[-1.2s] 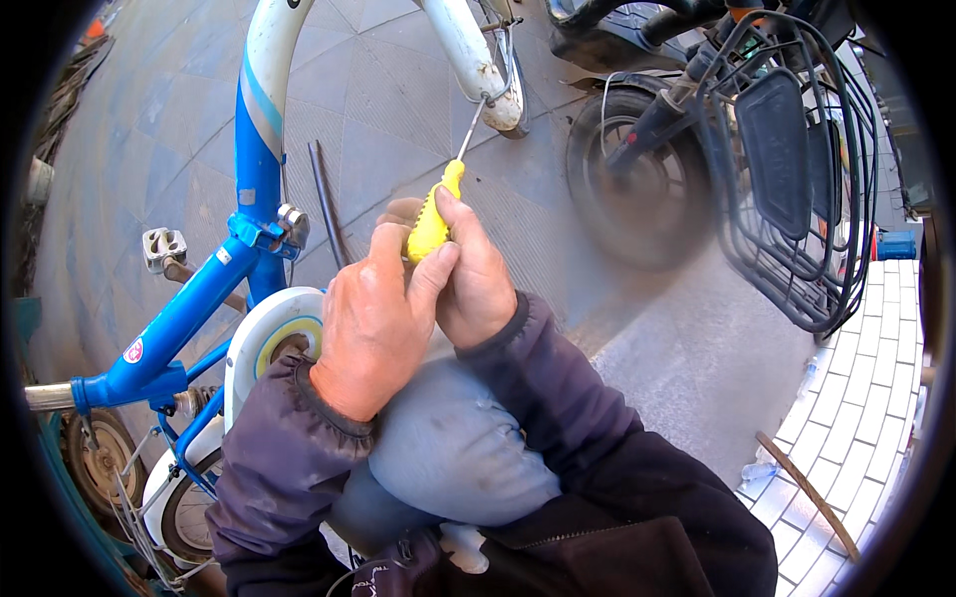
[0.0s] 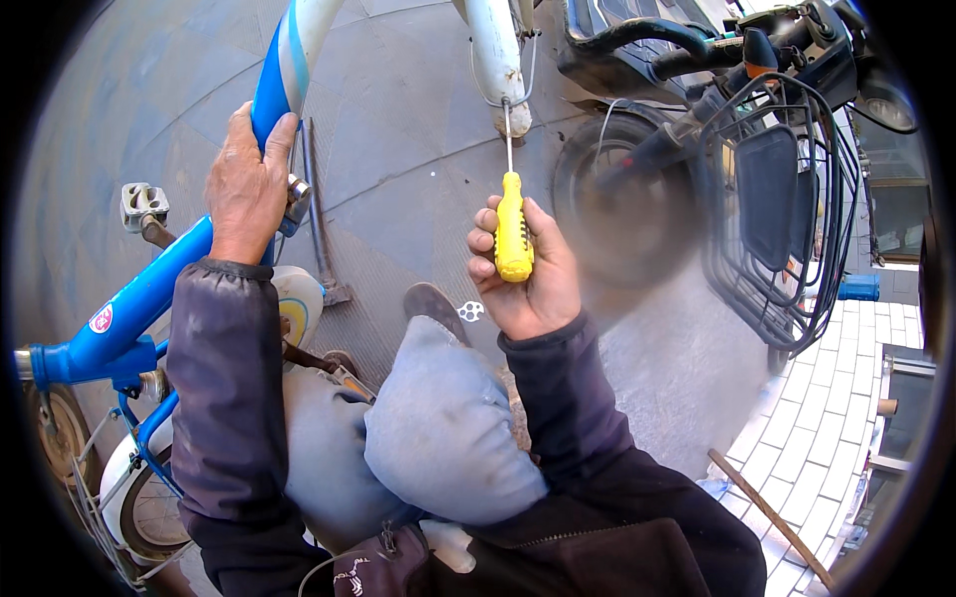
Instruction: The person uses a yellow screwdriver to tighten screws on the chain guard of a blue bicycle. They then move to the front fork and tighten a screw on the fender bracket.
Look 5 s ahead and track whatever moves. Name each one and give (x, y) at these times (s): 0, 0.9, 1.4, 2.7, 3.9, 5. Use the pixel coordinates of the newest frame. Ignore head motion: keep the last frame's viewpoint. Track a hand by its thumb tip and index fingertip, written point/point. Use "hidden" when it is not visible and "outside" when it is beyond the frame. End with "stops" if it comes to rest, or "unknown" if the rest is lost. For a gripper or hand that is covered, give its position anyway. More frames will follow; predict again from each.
left hand: (290, 117)/(257, 110) (291, 126)/(253, 117) (292, 127)/(253, 117) (294, 128)/(252, 117) (499, 156)/(494, 192) (512, 166)/(521, 198)
right hand: (534, 200)/(498, 200) (525, 205)/(498, 209) (532, 202)/(502, 203) (509, 213)/(492, 220) (515, 200)/(486, 204) (546, 237)/(495, 226)

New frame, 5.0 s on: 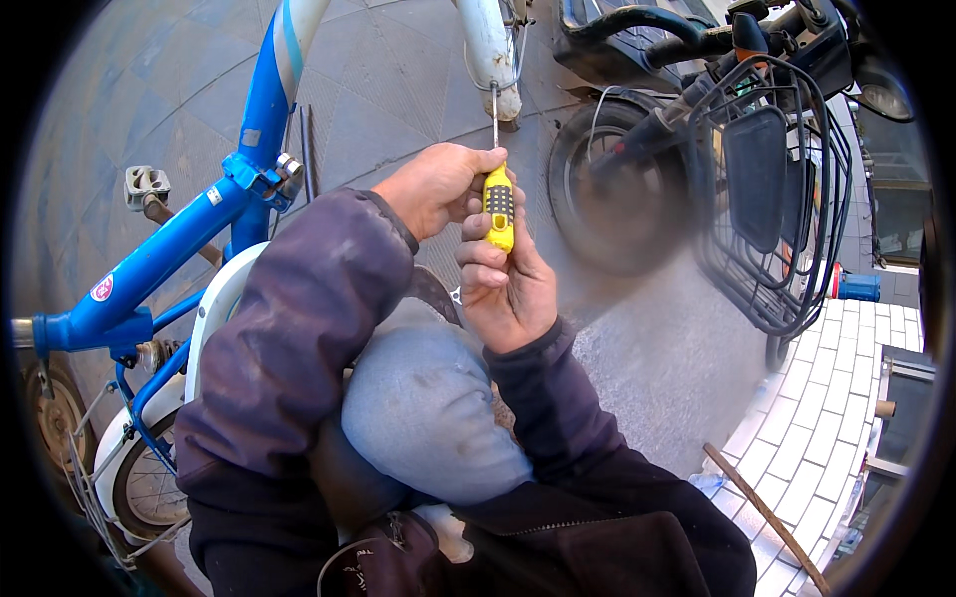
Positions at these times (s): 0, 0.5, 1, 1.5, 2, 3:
yellow-handled screwdriver: (497, 191) (491, 194) (481, 193) stops
left hand: (499, 147)/(508, 177) (504, 147)/(498, 177) (483, 150)/(497, 179) (484, 149)/(494, 179) (488, 149)/(482, 177) (487, 160)/(476, 181)
right hand: (530, 213)/(480, 202) (522, 205)/(466, 201) (510, 208)/(462, 202) (505, 202)/(456, 194) stops

